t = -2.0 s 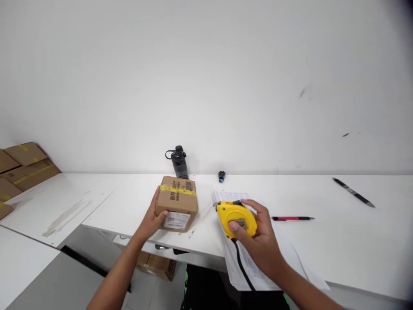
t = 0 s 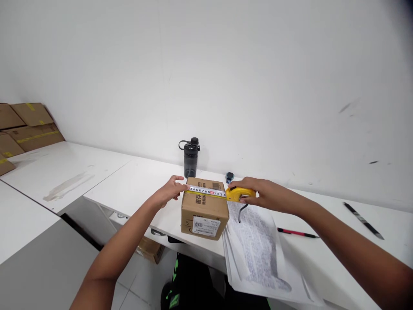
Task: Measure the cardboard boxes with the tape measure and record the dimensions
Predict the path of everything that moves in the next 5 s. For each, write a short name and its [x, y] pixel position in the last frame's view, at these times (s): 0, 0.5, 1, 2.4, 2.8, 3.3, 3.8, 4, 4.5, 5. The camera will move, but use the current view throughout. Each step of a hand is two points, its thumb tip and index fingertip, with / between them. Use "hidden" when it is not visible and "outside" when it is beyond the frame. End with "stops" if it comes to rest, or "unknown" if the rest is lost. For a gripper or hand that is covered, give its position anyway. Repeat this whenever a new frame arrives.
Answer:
yellow tape measure: [241, 195] [242, 194] [241, 194] [283, 247] outside outside outside stops
red pen: [297, 232] [297, 232] [297, 232] [297, 232] [313, 210] [326, 247] [323, 246] [323, 247] [324, 244] [326, 242]
left hand: [191, 186]/[185, 180] [194, 186]/[186, 182] [186, 179]/[183, 179] [288, 252]/[280, 245] outside/[307, 297] outside/[313, 308] outside/[310, 307] outside/[308, 308] outside/[310, 307] outside/[313, 309]
right hand: [243, 199]/[229, 189] [243, 198]/[229, 189] [244, 198]/[230, 189] [311, 232]/[300, 217] [318, 221]/[310, 218] [299, 230]/[289, 244] [286, 235]/[295, 254] [287, 235]/[295, 254] [289, 235]/[298, 254] [290, 236]/[302, 255]

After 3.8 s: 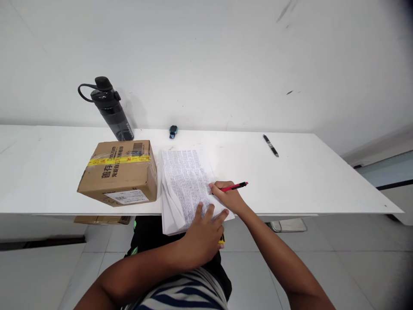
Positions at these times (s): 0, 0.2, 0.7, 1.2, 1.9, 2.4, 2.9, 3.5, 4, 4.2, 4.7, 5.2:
yellow tape measure: [221, 241] [221, 241] [221, 241] [221, 241] [222, 242] [229, 252] [157, 241] [145, 153] [157, 158] [157, 157] [137, 216] [97, 216]
red pen: [231, 187] [231, 188] [231, 186] [232, 186] [231, 185] [179, 177] stops
left hand: [225, 246]/[223, 228] [225, 247]/[222, 229] [225, 245]/[223, 228] [226, 246]/[225, 228] [226, 246]/[223, 228] [234, 269]/[226, 239] [138, 280]/[109, 241] [7, 170]/[28, 166] [89, 166]/[89, 171] [87, 167]/[89, 179] [73, 135]/[75, 150] [126, 144]/[119, 146]
right hand: [209, 184]/[215, 197] [210, 184]/[215, 197] [211, 184]/[217, 196] [212, 183]/[219, 196] [213, 183]/[218, 196] [212, 179]/[213, 166] [150, 258]/[145, 196] [136, 169]/[145, 153] [152, 169]/[161, 159] [153, 169]/[162, 160] [123, 226]/[151, 214] [69, 241]/[115, 222]

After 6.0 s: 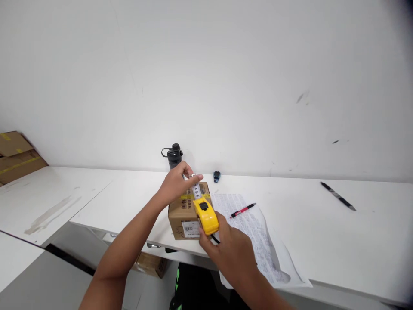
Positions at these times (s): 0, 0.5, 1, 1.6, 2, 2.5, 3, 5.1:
small cardboard box with yellow tape: [187, 214] [179, 206] [196, 232] [191, 224] [193, 222] [192, 219] [192, 219] [196, 224]
yellow tape measure: [206, 215] [229, 206] [170, 200] [193, 204] [214, 201] [226, 201] [226, 202] [168, 198]
left hand: [203, 178]/[192, 179] [174, 222]/[169, 186] [180, 243]/[166, 213] [182, 245]/[164, 205] [181, 240]/[172, 204] [180, 236]/[171, 202] [179, 236]/[171, 201] [182, 231]/[161, 207]
right hand: [204, 227]/[210, 216] [232, 209]/[222, 207] [168, 207]/[168, 193] [191, 211]/[189, 197] [212, 211]/[208, 195] [224, 210]/[220, 196] [224, 211]/[222, 196] [166, 208]/[167, 194]

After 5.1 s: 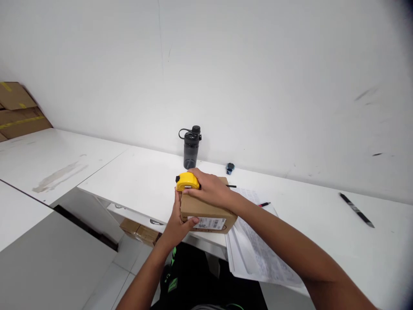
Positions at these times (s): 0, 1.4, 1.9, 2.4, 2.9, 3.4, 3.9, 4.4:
small cardboard box with yellow tape: [208, 211] [201, 187] stops
yellow tape measure: [187, 182] [274, 227] [267, 221] [268, 222] [268, 218] stops
red pen: [263, 204] [263, 204] [264, 202] [262, 202] [335, 245] [315, 253] [318, 254] [321, 254]
left hand: [197, 216]/[174, 189] [283, 217]/[281, 213] [277, 212]/[268, 207] [277, 213]/[268, 208] [273, 206]/[269, 205] [271, 206]/[273, 204] stops
right hand: [185, 191]/[186, 177] [286, 227]/[275, 216] [271, 208]/[267, 203] [268, 205]/[264, 201] [306, 229]/[292, 230] [293, 242]/[284, 234] [298, 242]/[282, 231] [292, 239]/[281, 237]

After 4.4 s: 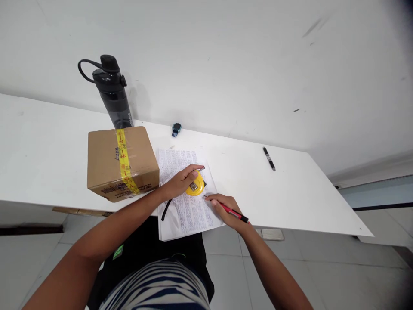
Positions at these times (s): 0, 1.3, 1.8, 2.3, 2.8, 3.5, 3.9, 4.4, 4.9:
red pen: [230, 210] [233, 199] [233, 200] [235, 199] [235, 199] [237, 199] [236, 198] [236, 197] [233, 201]
left hand: [198, 172]/[203, 168] [198, 173]/[204, 176] [199, 173]/[205, 173] [198, 172]/[201, 169] [199, 172]/[203, 169] [199, 173]/[204, 170] [199, 173]/[203, 170] [199, 174]/[199, 173] [199, 175]/[199, 173]
right hand: [212, 201]/[205, 200] [215, 192]/[217, 206] [215, 192]/[215, 206] [216, 192]/[216, 205] [217, 192]/[217, 204] [217, 191]/[215, 202] [219, 190]/[216, 201] [219, 189]/[216, 200] [217, 191]/[212, 193]

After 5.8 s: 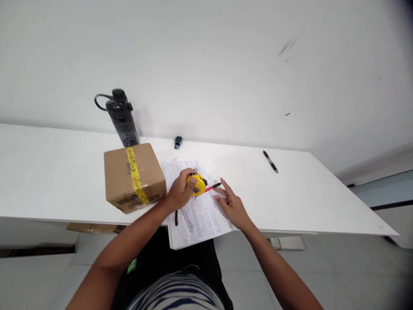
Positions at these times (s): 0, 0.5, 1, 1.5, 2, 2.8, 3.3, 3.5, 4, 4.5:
small cardboard box with yellow tape: [134, 177] [134, 177] [134, 177] [134, 177] [134, 177] [134, 177] [134, 177] [128, 181] [114, 196] [115, 201]
yellow tape measure: [197, 184] [180, 232] [146, 191] [166, 158] [169, 164] [138, 208] [166, 183] [172, 179] [82, 178] [63, 190]
left hand: [196, 179]/[195, 173] [162, 247]/[167, 231] [71, 225]/[76, 225] [110, 179]/[96, 190] [83, 157]/[83, 169] [124, 147]/[119, 154] [143, 169]/[147, 174] [130, 207]/[125, 166] [82, 230]/[57, 197] [74, 214]/[59, 191]
right hand: [217, 196]/[220, 179] [168, 254]/[168, 200] [154, 199]/[134, 183] [167, 168]/[167, 156] [165, 177]/[172, 157] [129, 214]/[135, 187] [158, 193]/[173, 173] [163, 191]/[178, 171] [77, 192]/[83, 169] [61, 204]/[62, 182]

